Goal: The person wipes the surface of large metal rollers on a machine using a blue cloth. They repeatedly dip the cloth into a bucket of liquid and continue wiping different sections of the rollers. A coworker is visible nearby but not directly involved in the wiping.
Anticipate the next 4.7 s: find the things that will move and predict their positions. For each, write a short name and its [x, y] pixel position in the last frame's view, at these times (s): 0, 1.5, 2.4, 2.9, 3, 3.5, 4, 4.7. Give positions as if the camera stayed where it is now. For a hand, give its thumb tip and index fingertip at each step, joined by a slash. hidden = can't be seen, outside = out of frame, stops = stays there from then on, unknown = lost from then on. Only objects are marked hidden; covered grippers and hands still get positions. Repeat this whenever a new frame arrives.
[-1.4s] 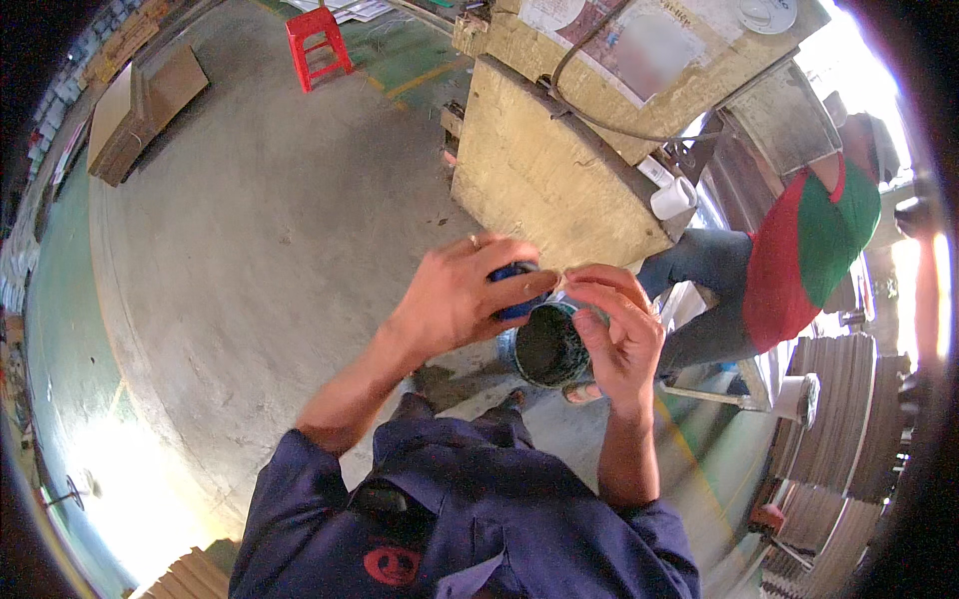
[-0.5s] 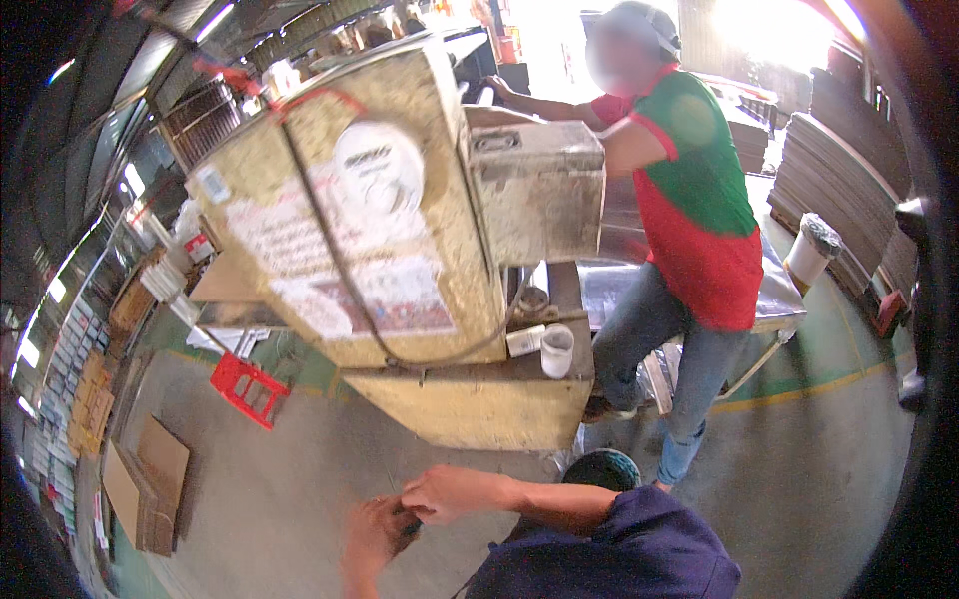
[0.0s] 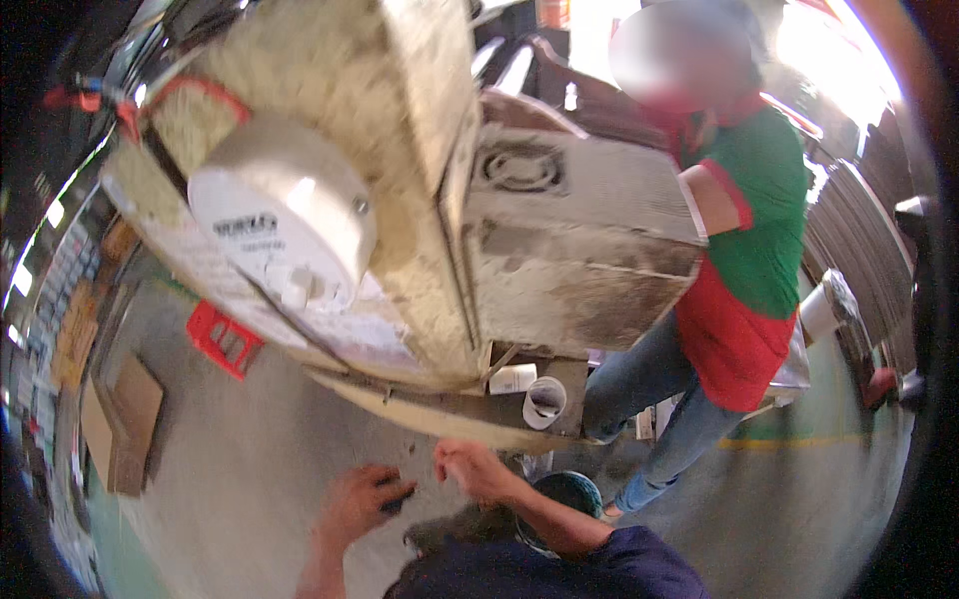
blue cloth: [391, 494] [430, 473] [433, 486] [358, 479] [346, 477] [297, 468] [184, 461] [185, 359]
left hand: [397, 504]/[412, 486] [432, 487]/[443, 457] [433, 495]/[449, 474] [443, 472]/[444, 462] [448, 469]/[450, 458] [312, 480]/[294, 455] [194, 465]/[180, 452] [176, 360]/[184, 353]
right hand: [440, 466]/[441, 468] [466, 475]/[474, 466] [440, 452]/[462, 462] [393, 463]/[396, 411] [381, 476]/[378, 413] [371, 411]/[372, 394] [191, 440]/[195, 438] [200, 264]/[183, 272]

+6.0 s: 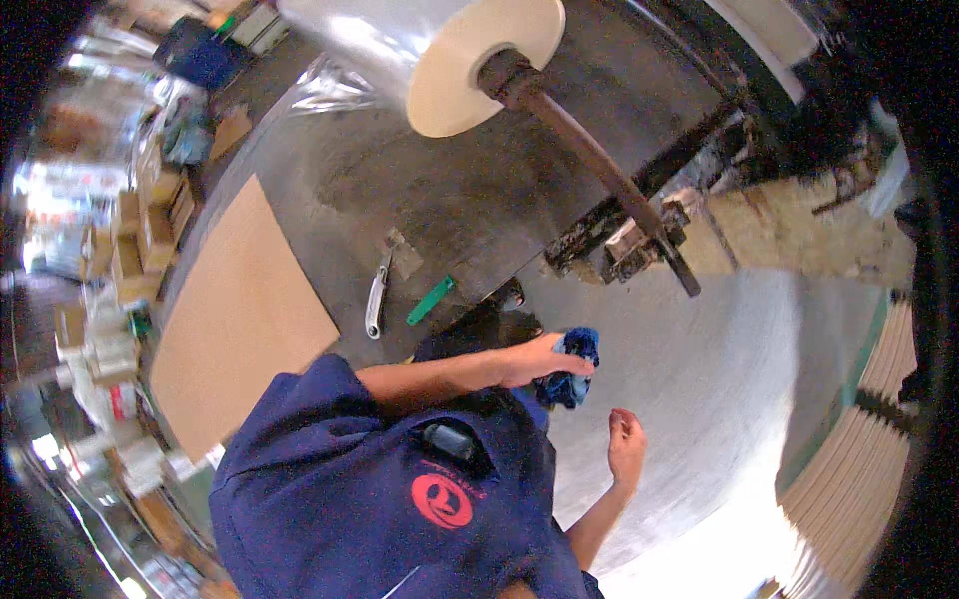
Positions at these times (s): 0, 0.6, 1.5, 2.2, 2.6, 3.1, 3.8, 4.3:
blue cloth: [569, 368] [427, 318] [400, 286] [350, 274] [356, 266] [414, 263] [409, 100] outside
green utility knife: [430, 299] [439, 292] [406, 273] [331, 261] [321, 269] [321, 269] [321, 269] hidden
silver-white utility knife: [376, 299] [376, 299] [379, 278] [356, 319] [349, 329] [349, 329] hidden hidden
left hand: [589, 369]/[589, 365] [431, 328]/[425, 315] [404, 300]/[385, 291] [359, 286]/[345, 282] [366, 277]/[347, 265] [432, 277]/[409, 260] [418, 75]/[410, 67] unknown
right hand: [614, 416]/[615, 412] [574, 426]/[577, 423] [565, 424]/[569, 418] [558, 429]/[561, 425] [492, 389]/[497, 379] [473, 406]/[471, 398] [529, 331]/[523, 330] [566, 330]/[556, 331]

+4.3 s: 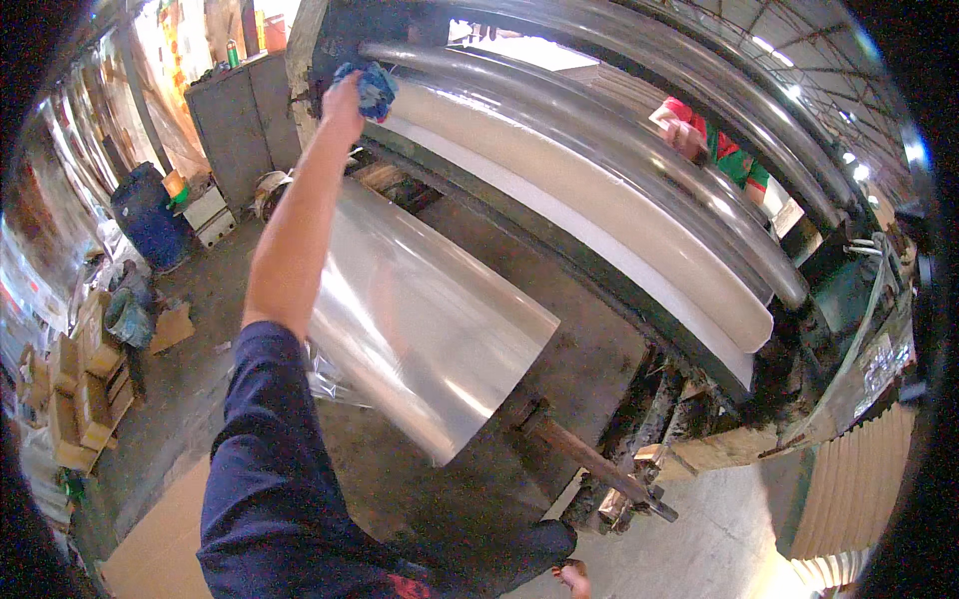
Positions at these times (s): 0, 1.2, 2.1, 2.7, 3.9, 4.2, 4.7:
blue cloth: [369, 91] [566, 168] [509, 119] [496, 110] [526, 112] [567, 135] [459, 97]
left hand: [356, 66]/[363, 71] [538, 165]/[551, 148] [502, 132]/[504, 114] [492, 119]/[488, 106] [510, 121]/[503, 115] [560, 139]/[552, 130] [448, 95]/[432, 81]
right hand: [560, 559]/[550, 562] [563, 557]/[564, 565] [555, 539]/[571, 542] [555, 542]/[563, 532] [556, 540]/[568, 545] stops

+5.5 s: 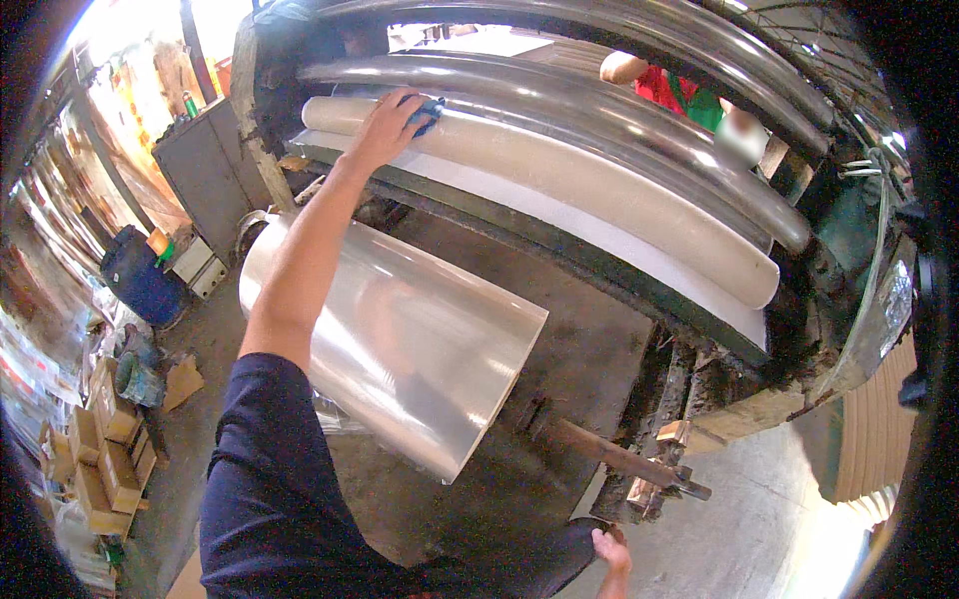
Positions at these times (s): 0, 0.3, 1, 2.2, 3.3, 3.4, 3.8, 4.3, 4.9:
blue cloth: [426, 114] [480, 135] [497, 129] [459, 129] [504, 120] [531, 141] [358, 104] [359, 92] [405, 115]
left hand: [428, 120]/[426, 96] [468, 136]/[473, 119] [487, 142]/[487, 122] [449, 148]/[463, 107] [468, 125]/[460, 115] [494, 134]/[488, 122] [377, 106]/[368, 103] [372, 94]/[363, 92] [416, 92]/[401, 104]

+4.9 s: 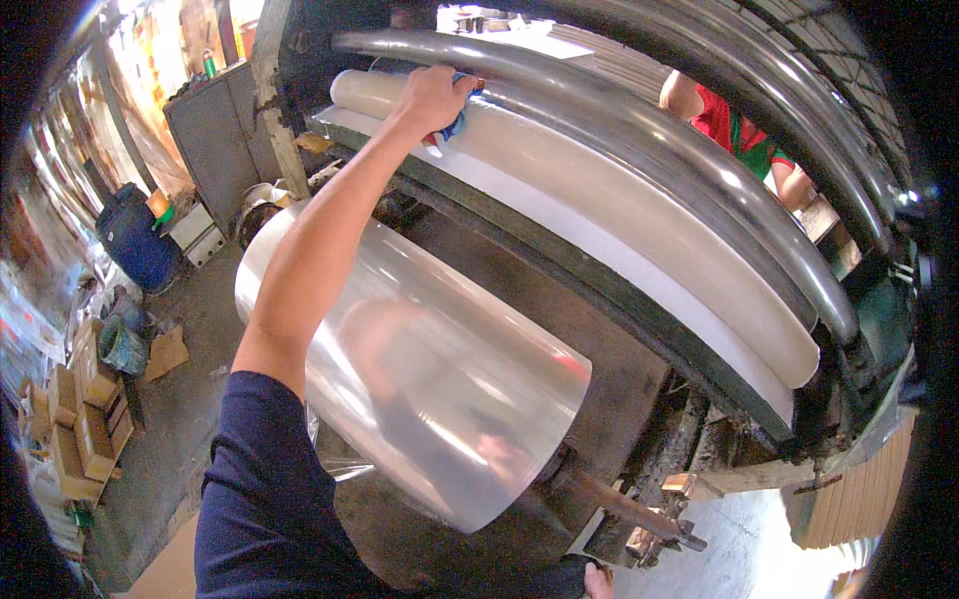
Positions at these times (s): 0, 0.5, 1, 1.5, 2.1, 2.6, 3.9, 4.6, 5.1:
blue cloth: [456, 108] [575, 133] [589, 132] [579, 136] [633, 171] [515, 104] [513, 110] [627, 175] [804, 317]
left hand: [474, 84]/[451, 94] [592, 157]/[572, 142] [609, 157]/[590, 147] [601, 155]/[584, 151] [609, 108]/[626, 120] [490, 95]/[487, 92] [543, 127]/[532, 106] [641, 193]/[623, 155] [792, 350]/[793, 322]

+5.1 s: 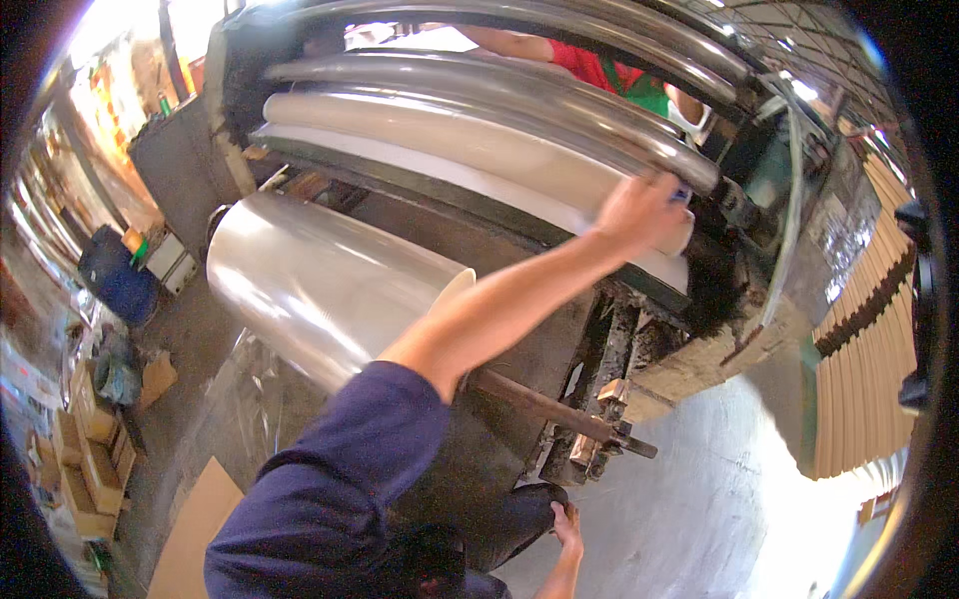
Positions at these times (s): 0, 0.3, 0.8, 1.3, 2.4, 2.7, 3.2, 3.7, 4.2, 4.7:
blue cloth: [677, 195] [453, 117] [458, 126] [632, 170] [640, 177] [643, 177] [696, 211] [553, 131] [554, 140] [607, 158]
left hand: [674, 227]/[669, 202] [468, 108]/[460, 104] [461, 108]/[455, 108] [642, 189]/[631, 182] [640, 194]/[634, 190] [637, 198]/[631, 194] [680, 229]/[680, 222] [564, 148]/[556, 137] [557, 153]/[547, 147] [595, 179]/[598, 167]

